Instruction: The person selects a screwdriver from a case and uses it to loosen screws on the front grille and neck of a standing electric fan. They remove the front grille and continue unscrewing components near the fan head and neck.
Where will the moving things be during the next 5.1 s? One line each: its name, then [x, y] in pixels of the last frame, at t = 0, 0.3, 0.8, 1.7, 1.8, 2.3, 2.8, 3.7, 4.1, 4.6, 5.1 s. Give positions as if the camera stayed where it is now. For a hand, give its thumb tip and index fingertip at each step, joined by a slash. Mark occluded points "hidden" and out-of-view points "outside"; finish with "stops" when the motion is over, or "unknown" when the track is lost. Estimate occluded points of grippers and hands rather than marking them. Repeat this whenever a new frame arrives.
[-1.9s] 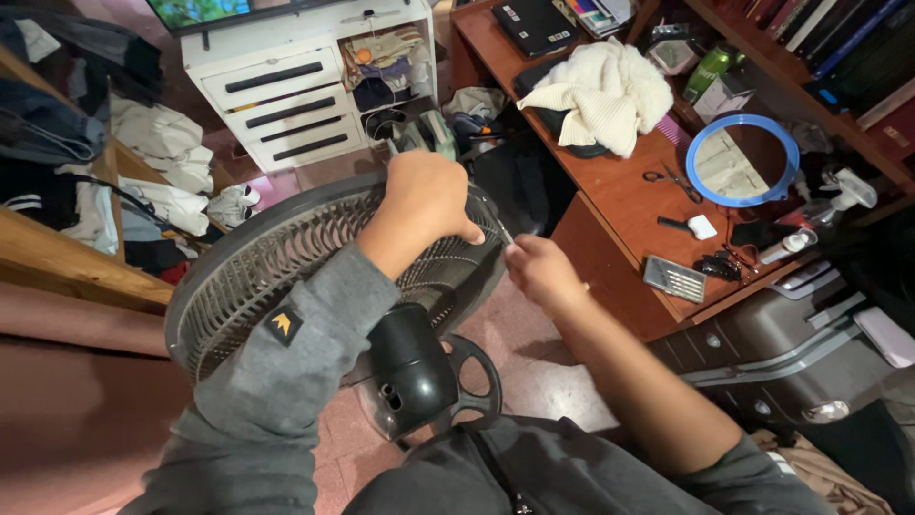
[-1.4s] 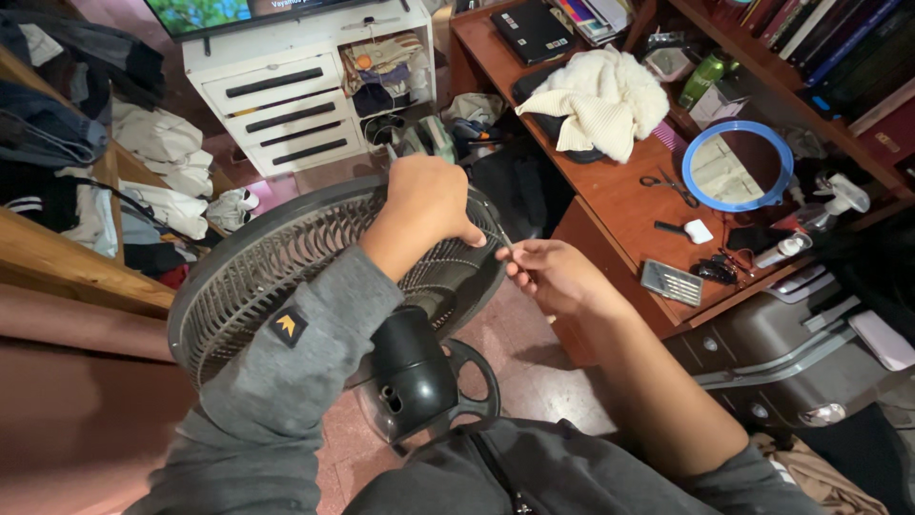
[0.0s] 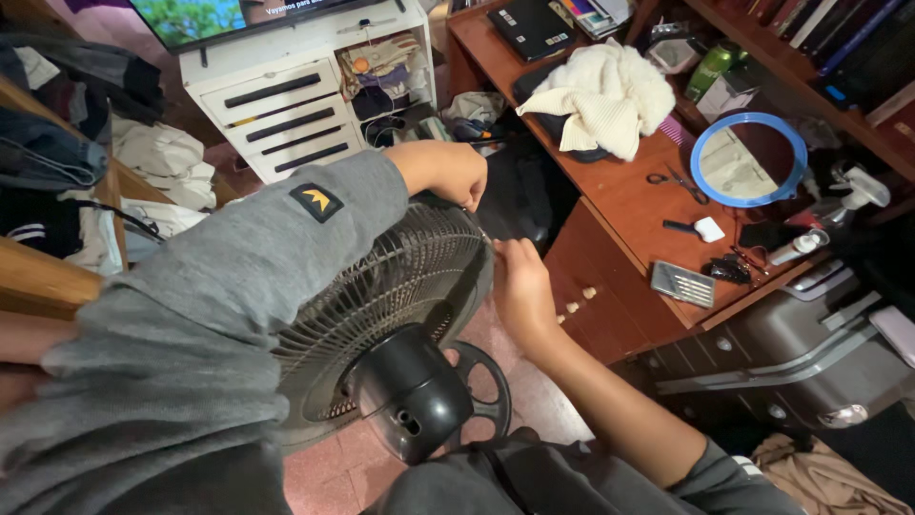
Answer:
black standing fan: [377, 340] [380, 344] [383, 346] [386, 346] [386, 347] [391, 347] [379, 316] stops
small silver screwdriver: [488, 239] [487, 244] [493, 248] [492, 252] [492, 252] [511, 249] [565, 223] [772, 276] [710, 289] [720, 278] [697, 263]
screwdriver set case: [682, 285] [682, 285] [682, 285] [682, 285] [682, 285] [682, 285] [682, 285] [682, 285] [688, 277] [709, 258] [686, 241]
left hand: [466, 206]/[471, 206] [467, 209]/[472, 209] [468, 211]/[474, 212] [469, 213]/[466, 210] [463, 213]/[465, 215] [472, 203]/[469, 203] [543, 231]/[548, 223] [737, 271]/[742, 255] [678, 286]/[679, 290] [690, 279]/[681, 264] [670, 270]/[665, 257]
right hand: [500, 260]/[498, 249] [499, 257]/[489, 248] [501, 259]/[496, 250] [494, 266]/[494, 255] [496, 264]/[495, 252] [513, 262]/[518, 251] [561, 232]/[550, 242] [752, 279]/[746, 279] [702, 298]/[707, 303] [715, 283]/[718, 285] [737, 282]/[740, 282]

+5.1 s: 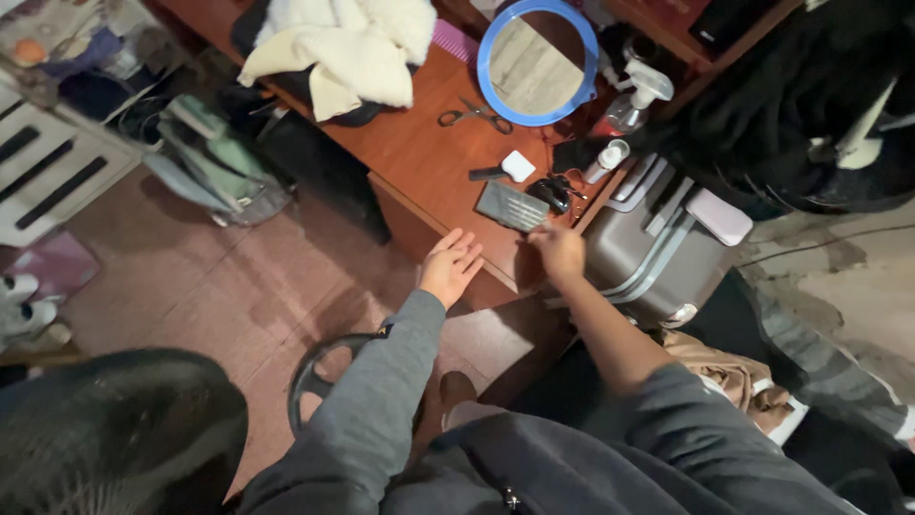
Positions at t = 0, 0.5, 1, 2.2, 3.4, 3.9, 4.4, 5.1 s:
black standing fan: [122, 443] [122, 443] [122, 443] [118, 400] [126, 341] [134, 342] [138, 355] [152, 359]
small silver screwdriver: [479, 241] [425, 247] outside outside outside outside outside outside
left hand: [461, 251]/[460, 229] [365, 273]/[368, 261] outside outside outside outside outside outside
right hand: [536, 238]/[541, 235] [424, 260]/[413, 267] outside outside outside outside outside outside

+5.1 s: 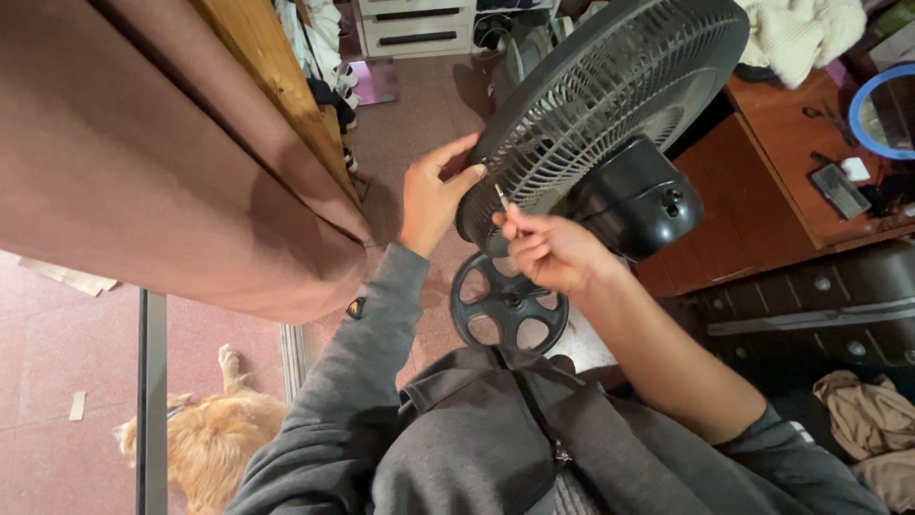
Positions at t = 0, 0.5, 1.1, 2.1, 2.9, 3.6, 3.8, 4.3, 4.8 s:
right hand: [514, 206]/[502, 216] [516, 197]/[507, 212] [514, 198]/[523, 212] [520, 203]/[517, 224] [518, 204]/[515, 215] [519, 194]/[521, 198] [521, 214]/[501, 227] [529, 218]/[531, 217] [524, 225]/[501, 224]

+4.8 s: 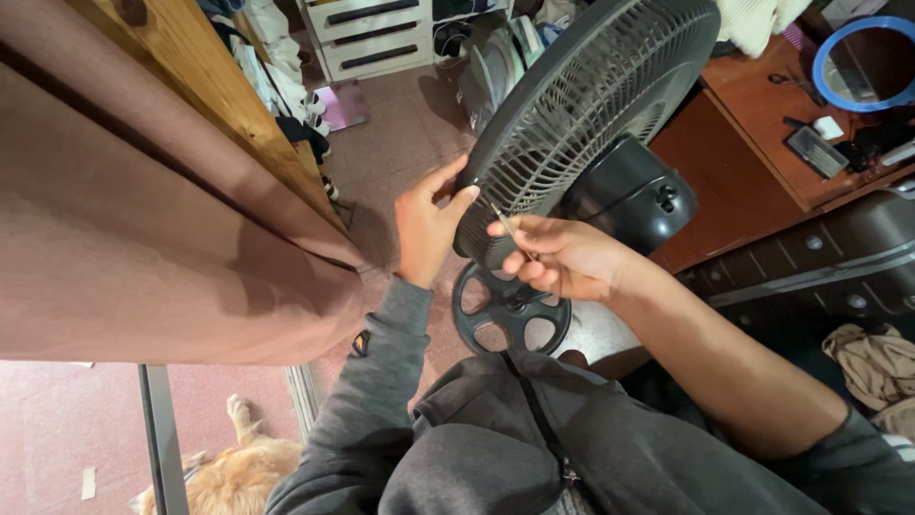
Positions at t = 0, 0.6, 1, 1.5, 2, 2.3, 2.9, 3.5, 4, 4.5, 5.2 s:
small silver screwdriver: [508, 225] [509, 203] [509, 213] [509, 208] [509, 213] [507, 209] [511, 226] [508, 212] [511, 215] [509, 214] [505, 210]
right hand: [528, 235]/[505, 235] [534, 218]/[534, 216] [525, 227]/[518, 239] [517, 224]/[528, 226] [521, 225]/[514, 238] [529, 243]/[531, 233] [524, 233]/[509, 245] [525, 230]/[522, 234] [533, 239]/[525, 243] [527, 215]/[506, 228] [520, 230]/[522, 224]

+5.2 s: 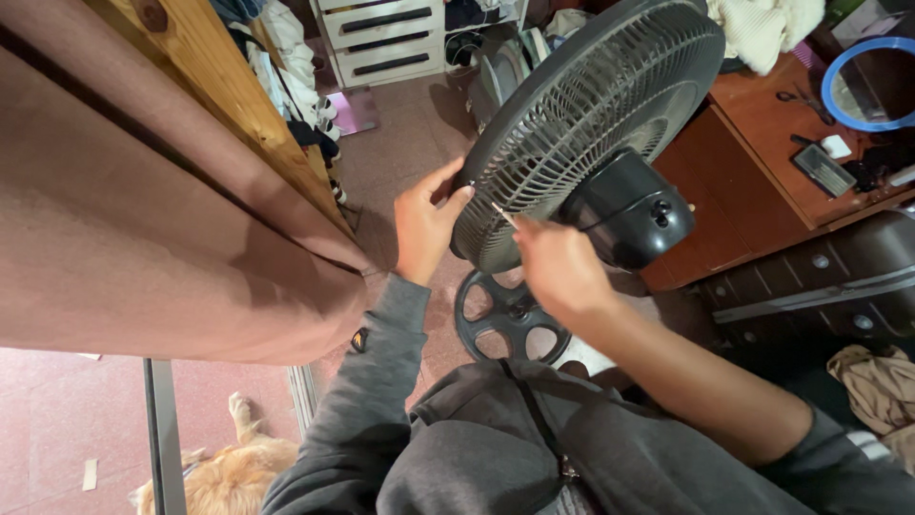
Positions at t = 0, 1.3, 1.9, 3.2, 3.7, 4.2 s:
black standing fan: [600, 157] [600, 156] [605, 156] [582, 191] stops
small silver screwdriver: [505, 215] [509, 213] [520, 210] [752, 234] [904, 249] [830, 220]
left hand: [469, 191]/[457, 159] [470, 188]/[459, 159] [464, 191]/[478, 172] [714, 274]/[722, 252] outside [876, 285]/[871, 278]
right hand: [519, 235]/[521, 229] [524, 218]/[507, 214] [526, 218]/[516, 202] [725, 262]/[716, 264] [877, 248]/[870, 251] [834, 223]/[834, 225]

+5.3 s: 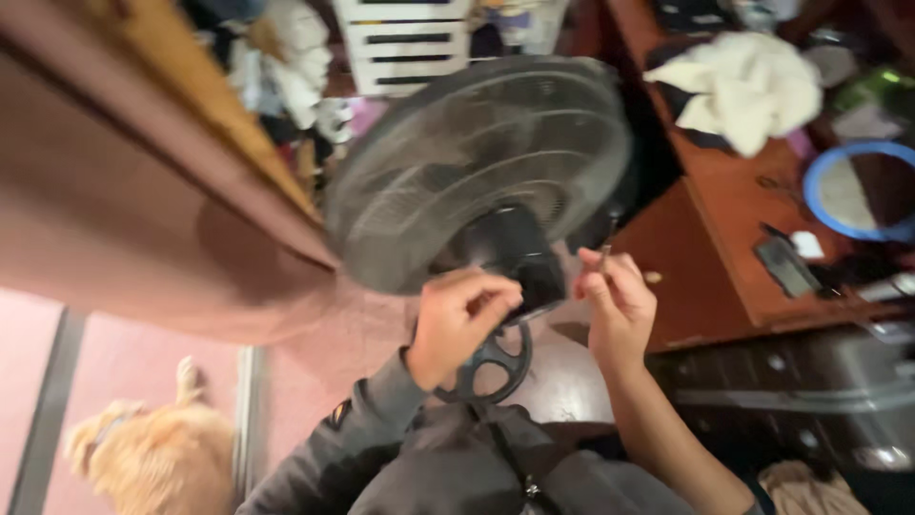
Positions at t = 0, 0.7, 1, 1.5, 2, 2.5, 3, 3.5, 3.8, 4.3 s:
black standing fan: [489, 215] [517, 199] [523, 195] [513, 197] [524, 177] [504, 211] [517, 234] [524, 232] [522, 218] [500, 210]
small silver screwdriver: [606, 249] [356, 297] [368, 296] [370, 296] [383, 297] [395, 338] [430, 343] [452, 336] [455, 337] [486, 350]
left hand: [511, 297]/[510, 290] [349, 257]/[346, 233] [357, 255]/[354, 235] [352, 252]/[350, 231] [360, 249]/[359, 228] [389, 286]/[381, 261] [404, 282]/[402, 271] [410, 279]/[411, 268] [404, 264]/[409, 253] [382, 224]/[395, 223]
right hand: [586, 274]/[582, 256] [369, 318]/[368, 311] [377, 321]/[378, 315] [378, 321]/[380, 316] [392, 320]/[387, 313] [402, 352]/[399, 350] [439, 356]/[435, 356] [460, 345]/[454, 345] [465, 349]/[457, 349] [492, 364]/[485, 361]

